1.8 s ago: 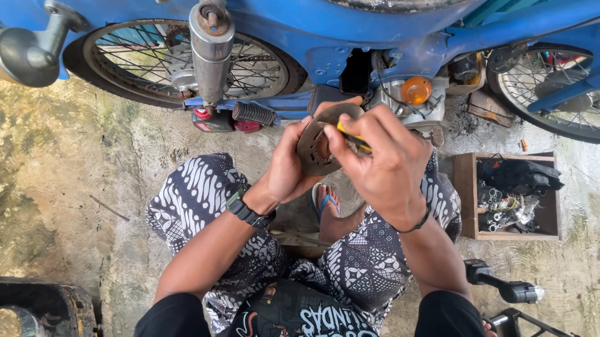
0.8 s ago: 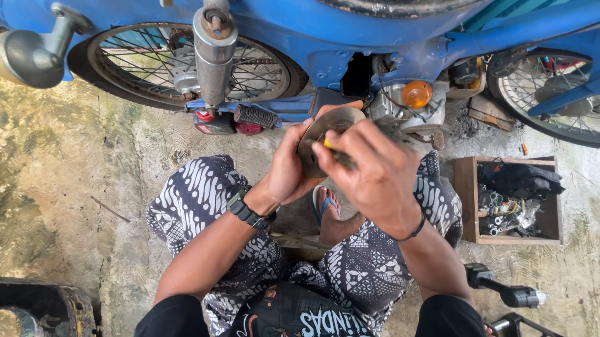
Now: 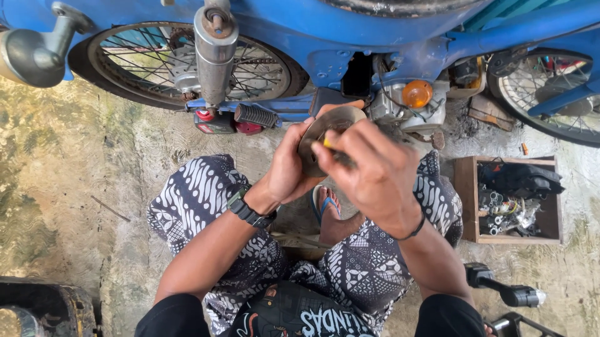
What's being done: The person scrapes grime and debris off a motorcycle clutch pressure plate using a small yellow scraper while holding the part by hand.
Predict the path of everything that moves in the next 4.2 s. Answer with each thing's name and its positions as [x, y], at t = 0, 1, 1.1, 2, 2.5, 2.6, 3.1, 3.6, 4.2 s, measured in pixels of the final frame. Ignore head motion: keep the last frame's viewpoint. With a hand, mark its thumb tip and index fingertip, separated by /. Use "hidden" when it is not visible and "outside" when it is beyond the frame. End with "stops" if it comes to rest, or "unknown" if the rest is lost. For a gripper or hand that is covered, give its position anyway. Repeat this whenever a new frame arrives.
round metal clutch plate: [331, 141] [330, 138] [329, 140] [330, 138] [332, 139] [332, 142] [342, 148] [347, 126] [343, 131]
small yellow scraper knife: [335, 147] [328, 152] [339, 142] [328, 150] [331, 153] [355, 138] [389, 128] [389, 109] [368, 126]
left hand: [311, 111]/[346, 125] [311, 104]/[358, 117] [310, 113]/[348, 122] [312, 103]/[356, 119] [314, 110]/[355, 123] [312, 119]/[349, 120] [321, 121]/[362, 118] [339, 127]/[366, 105] [344, 126]/[366, 120]
right hand: [323, 146]/[332, 145] [312, 150]/[325, 148] [321, 139]/[336, 139] [314, 151]/[327, 147] [314, 152]/[328, 153] [329, 133]/[344, 131] [366, 110]/[370, 103] [367, 91]/[374, 89] [345, 109]/[352, 112]

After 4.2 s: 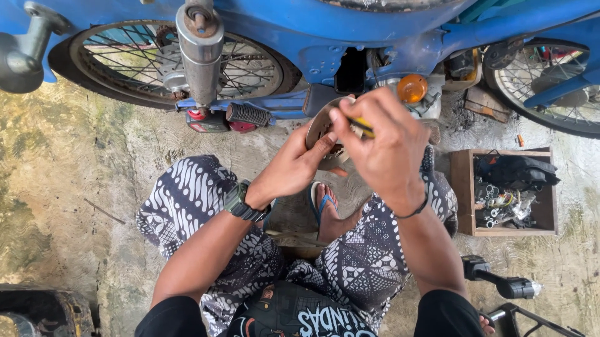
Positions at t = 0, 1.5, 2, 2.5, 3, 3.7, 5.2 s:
round metal clutch plate: [334, 133] [332, 134] [332, 134] [332, 136] [328, 134] [328, 138] [318, 130]
small yellow scraper knife: [360, 127] [353, 132] [351, 139] [356, 136] [346, 137] [345, 143] [349, 121]
left hand: [335, 128]/[357, 121] [339, 131]/[350, 145] [336, 133]/[349, 143] [340, 134]/[354, 132] [327, 129]/[343, 96] [332, 132]/[350, 97] [322, 116]/[332, 115]
right hand: [336, 110]/[343, 113] [327, 120]/[337, 124] [322, 125]/[332, 127] [329, 120]/[338, 123] [320, 125]/[332, 126] [319, 134]/[329, 132] [334, 118]/[334, 101]

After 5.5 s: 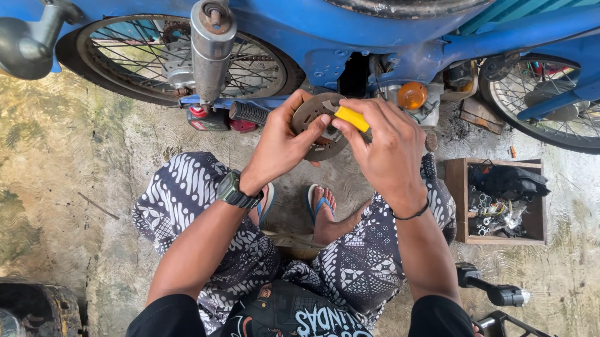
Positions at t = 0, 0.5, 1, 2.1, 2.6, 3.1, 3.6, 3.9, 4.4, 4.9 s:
small yellow scraper knife: [351, 118] [350, 124] [346, 125] [347, 128] [349, 130] stops
right hand: [333, 120]/[340, 102] [332, 121]/[344, 117] [327, 120]/[341, 116] [331, 122]/[343, 122] [335, 124]/[346, 126] [331, 122]/[344, 124] [331, 123]/[343, 124] [338, 125]/[347, 129] stops

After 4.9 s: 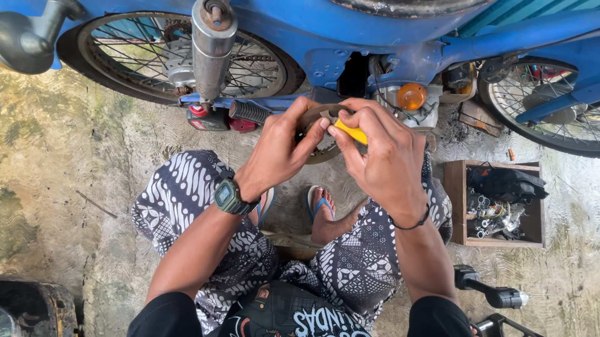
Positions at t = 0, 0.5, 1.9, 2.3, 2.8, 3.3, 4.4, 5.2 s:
round metal clutch plate: [324, 133] [324, 134] [323, 134] [319, 134] [319, 134] [319, 135] [317, 134] [340, 150]
small yellow scraper knife: [351, 130] [349, 131] [348, 130] [345, 129] [345, 130] [343, 132] [368, 112] [393, 135]
left hand: [325, 122]/[325, 117] [322, 123]/[324, 118] [323, 121]/[323, 119] [320, 117]/[320, 121] [320, 118]/[320, 121] [319, 121]/[318, 124] [317, 109]/[310, 123] [306, 119]/[327, 127]
right hand: [333, 125]/[345, 127] [331, 125]/[344, 129] [332, 126]/[343, 127] [328, 122]/[340, 124] [329, 123]/[340, 124] [328, 125]/[340, 127] [356, 102]/[360, 95] [374, 129]/[382, 112]

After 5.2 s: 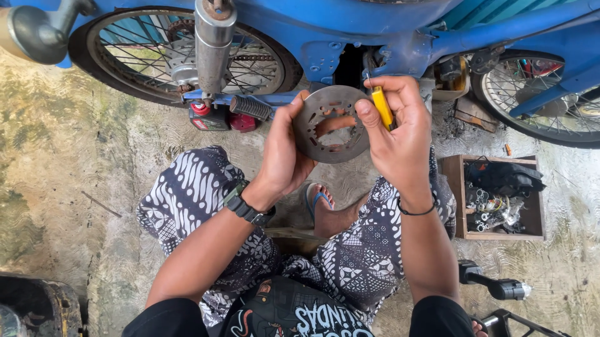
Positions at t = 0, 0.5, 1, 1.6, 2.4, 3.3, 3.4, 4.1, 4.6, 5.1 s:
round metal clutch plate: [334, 124] [362, 137] [360, 113] [342, 108] [344, 115] [329, 111] [328, 110] stops
small yellow scraper knife: [382, 107] [420, 115] [411, 101] [371, 97] [371, 107] [354, 101] [354, 100] [363, 91] [349, 101] [343, 105]
left hand: [301, 97]/[321, 105] [315, 102]/[370, 105] [325, 93]/[369, 66] [316, 90]/[357, 67] [320, 96]/[354, 76] [304, 94]/[339, 72] [304, 94]/[338, 72] [300, 92]/[333, 71] stops
right hand: [364, 101]/[371, 86] [394, 99]/[403, 85] [395, 90]/[398, 79] [350, 88]/[363, 83] [346, 94]/[365, 100] [334, 87]/[348, 96] [334, 86]/[349, 96] [343, 75]/[360, 87] [325, 87]/[344, 97] [323, 91]/[339, 101]

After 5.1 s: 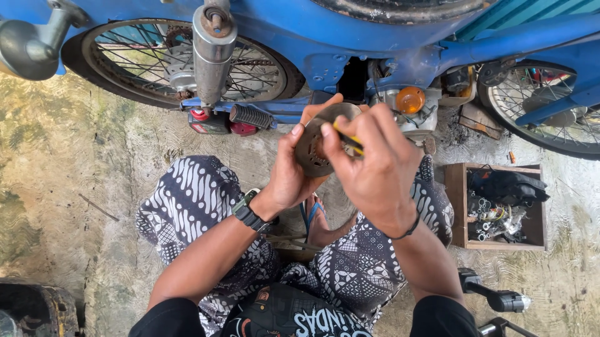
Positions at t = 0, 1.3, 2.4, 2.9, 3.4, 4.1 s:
small yellow scraper knife: [348, 139] [355, 132] [334, 145] [337, 142] [344, 137] [332, 147]
left hand: [301, 124]/[336, 100] [292, 127]/[330, 96] [293, 123]/[334, 100] [296, 126]/[335, 102] [298, 125]/[335, 104] [262, 112]/[344, 111]
right hand: [327, 124]/[344, 134] [331, 114]/[349, 126] [314, 134]/[331, 139] [315, 132]/[335, 140] [319, 125]/[340, 134] [311, 137]/[330, 146]

